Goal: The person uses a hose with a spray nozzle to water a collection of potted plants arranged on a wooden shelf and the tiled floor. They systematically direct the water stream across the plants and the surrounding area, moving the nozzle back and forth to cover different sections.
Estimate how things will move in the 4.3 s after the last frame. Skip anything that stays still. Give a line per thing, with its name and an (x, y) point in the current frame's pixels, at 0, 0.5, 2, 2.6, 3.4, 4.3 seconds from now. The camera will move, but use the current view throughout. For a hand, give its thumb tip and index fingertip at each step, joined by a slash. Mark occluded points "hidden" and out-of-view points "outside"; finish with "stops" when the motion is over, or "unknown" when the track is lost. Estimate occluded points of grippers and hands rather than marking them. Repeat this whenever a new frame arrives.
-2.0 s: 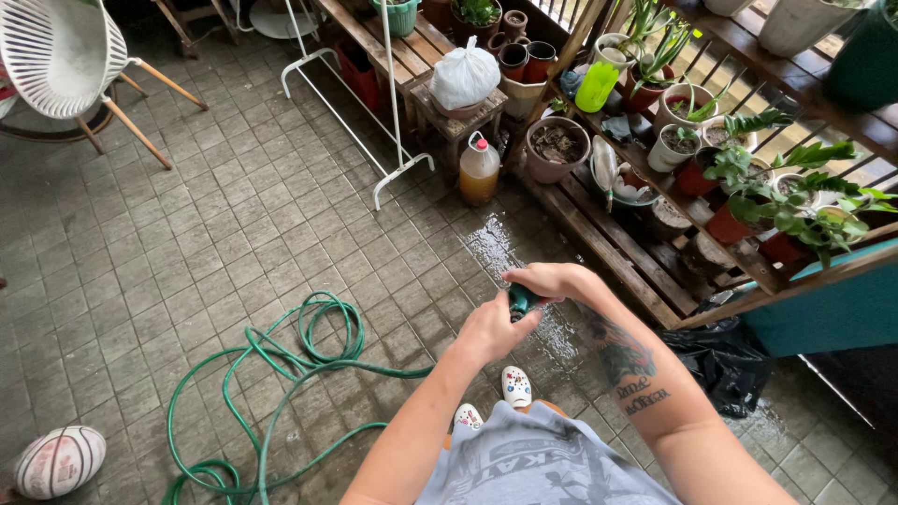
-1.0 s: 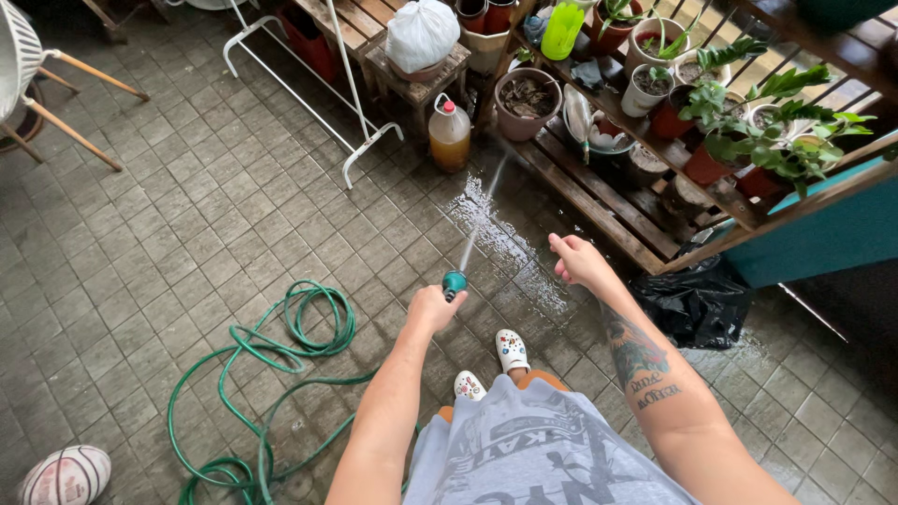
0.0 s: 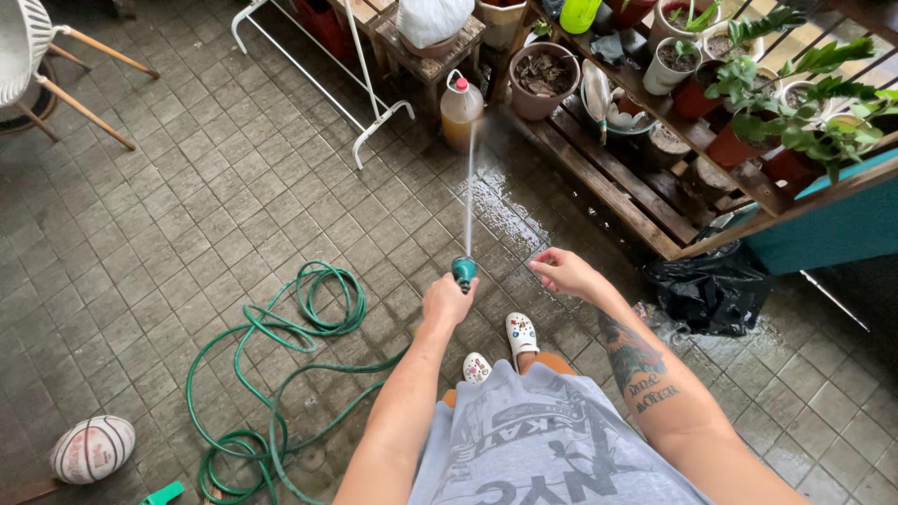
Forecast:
green garden hose with spray nozzle: (463, 272) (496, 270) (524, 271) (533, 291) (413, 308) (323, 252)
left hand: (476, 280)/(455, 288) (509, 279)/(484, 283) (541, 281)/(512, 288) (548, 304)/(521, 309) (432, 314)/(406, 314) (334, 250)/(330, 264)
right hand: (531, 265)/(534, 268) (537, 266)/(537, 268) (590, 283)/(589, 285) (588, 285)/(587, 286) (503, 282)/(505, 280) (421, 222)/(427, 226)

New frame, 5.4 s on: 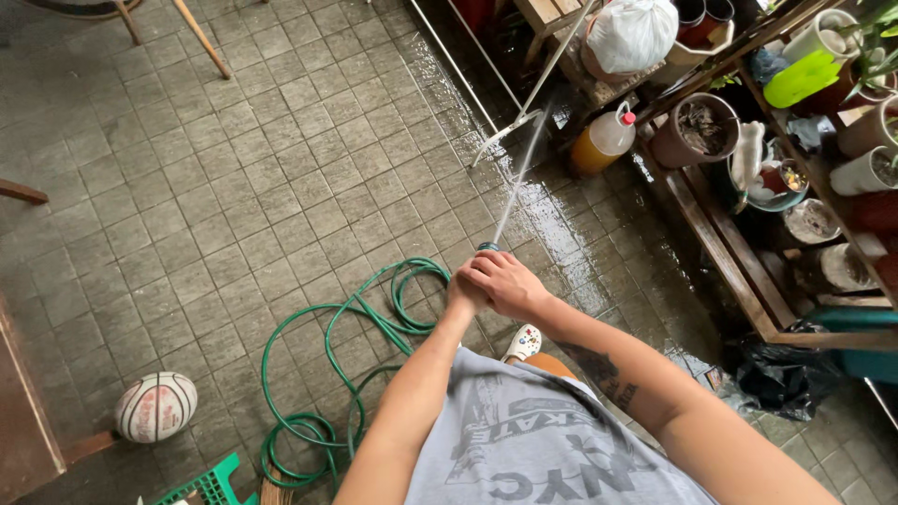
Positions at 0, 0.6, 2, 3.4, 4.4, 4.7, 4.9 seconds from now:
green garden hose with spray nozzle: (487, 251) (456, 245) (432, 236) (370, 150) (387, 82) (382, 45) (367, 13)
left hand: (494, 287)/(487, 263) (462, 278)/(457, 261) (448, 260)/(440, 253) (381, 184)/(377, 175) (395, 128)/(392, 115) (385, 96)/(387, 90) (378, 41)/(379, 43)
right hand: (486, 298)/(460, 271) (455, 292)/(427, 267) (439, 280)/(407, 262) (370, 211)/(330, 180) (397, 116)/(361, 80) (391, 76)/(357, 34) (376, 40)/outside

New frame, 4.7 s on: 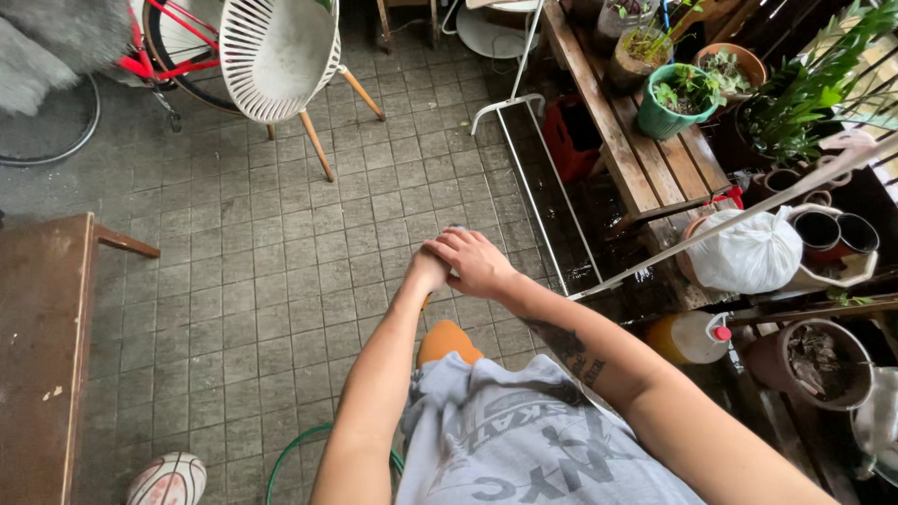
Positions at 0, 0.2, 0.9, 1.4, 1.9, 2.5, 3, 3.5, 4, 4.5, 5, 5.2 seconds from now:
green garden hose with spray nozzle: (453, 231) (447, 203) (413, 98) (417, 94) (425, 104) (426, 118) (426, 121) (425, 120) (422, 122) (415, 116) stops
left hand: (446, 263)/(451, 255) (452, 219)/(454, 217) (421, 121)/(425, 124) (426, 123)/(429, 125) (436, 125)/(438, 127) (431, 121)/(423, 129) (430, 122)/(422, 132) (429, 122)/(423, 132) (428, 123)/(420, 134) (422, 118)/(417, 128) stops
right hand: (449, 281)/(426, 241) (445, 242)/(425, 198) (396, 126)/(384, 80) (400, 120)/(389, 74) (405, 124)/(397, 79) (414, 139)/(422, 99) stops

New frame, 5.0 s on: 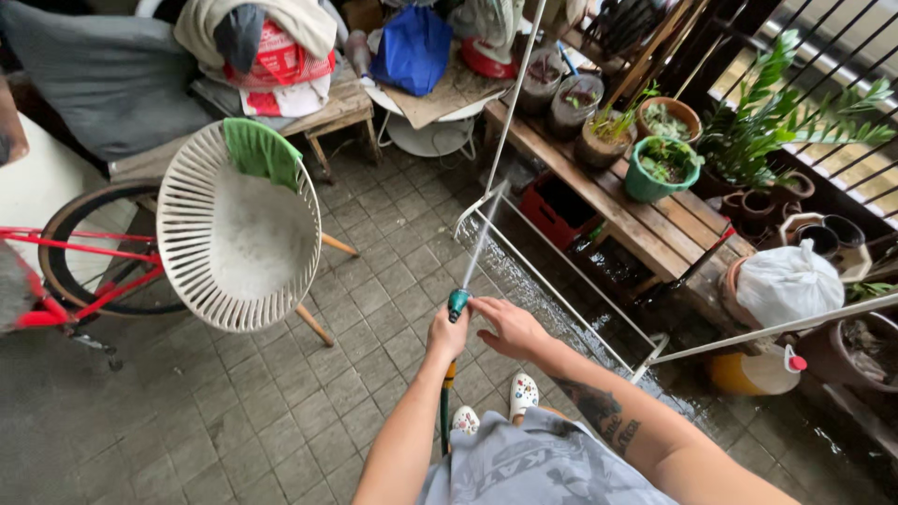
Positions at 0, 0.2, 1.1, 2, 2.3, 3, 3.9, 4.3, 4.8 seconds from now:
green garden hose with spray nozzle: (457, 303) (456, 303) (439, 312) (448, 287) (450, 285) (423, 313) (386, 335) (404, 331) (414, 328)
left hand: (468, 305)/(462, 313) (467, 304)/(459, 309) (451, 312)/(436, 325) (464, 287)/(449, 300) (464, 284)/(446, 296) (434, 311)/(422, 323) (399, 329)/(392, 344) (416, 327)/(407, 340) (425, 324)/(418, 337)
right hand: (483, 338)/(471, 300) (482, 338)/(472, 298) (482, 341)/(473, 302) (439, 378)/(438, 370) (446, 366)/(450, 345) (442, 380)/(439, 357) (428, 383)/(411, 351) (433, 374)/(419, 341) (443, 368)/(429, 335)

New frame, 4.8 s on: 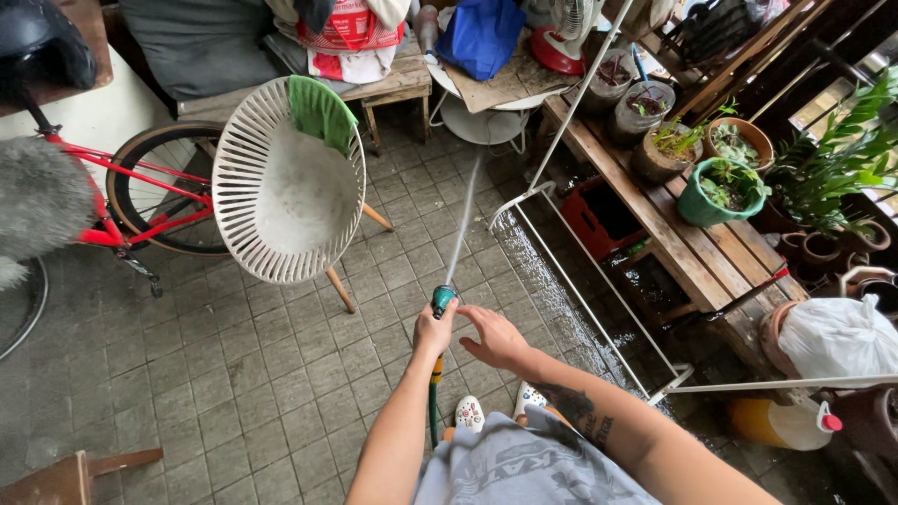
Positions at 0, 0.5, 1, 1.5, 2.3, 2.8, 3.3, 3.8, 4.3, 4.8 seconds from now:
green garden hose with spray nozzle: (442, 300) (435, 294) (434, 293) (441, 296) (479, 296) (514, 300) (563, 335) (561, 339) (520, 326) (512, 322)
left hand: (454, 299)/(443, 310) (447, 291)/(438, 303) (448, 291)/(438, 302) (453, 295)/(443, 306) (492, 299)/(479, 305) (532, 304)/(512, 308) (580, 342)/(553, 344) (578, 348)/(552, 348) (535, 333)/(511, 336) (525, 330)/(505, 331)
right hand: (464, 344)/(458, 309) (463, 341)/(458, 305) (464, 341)/(459, 306) (463, 339)/(460, 300) (497, 342)/(498, 303) (543, 360)/(551, 325) (596, 394)/(606, 359) (590, 395)/(598, 359) (542, 380)/(549, 343) (526, 374)/(533, 338)

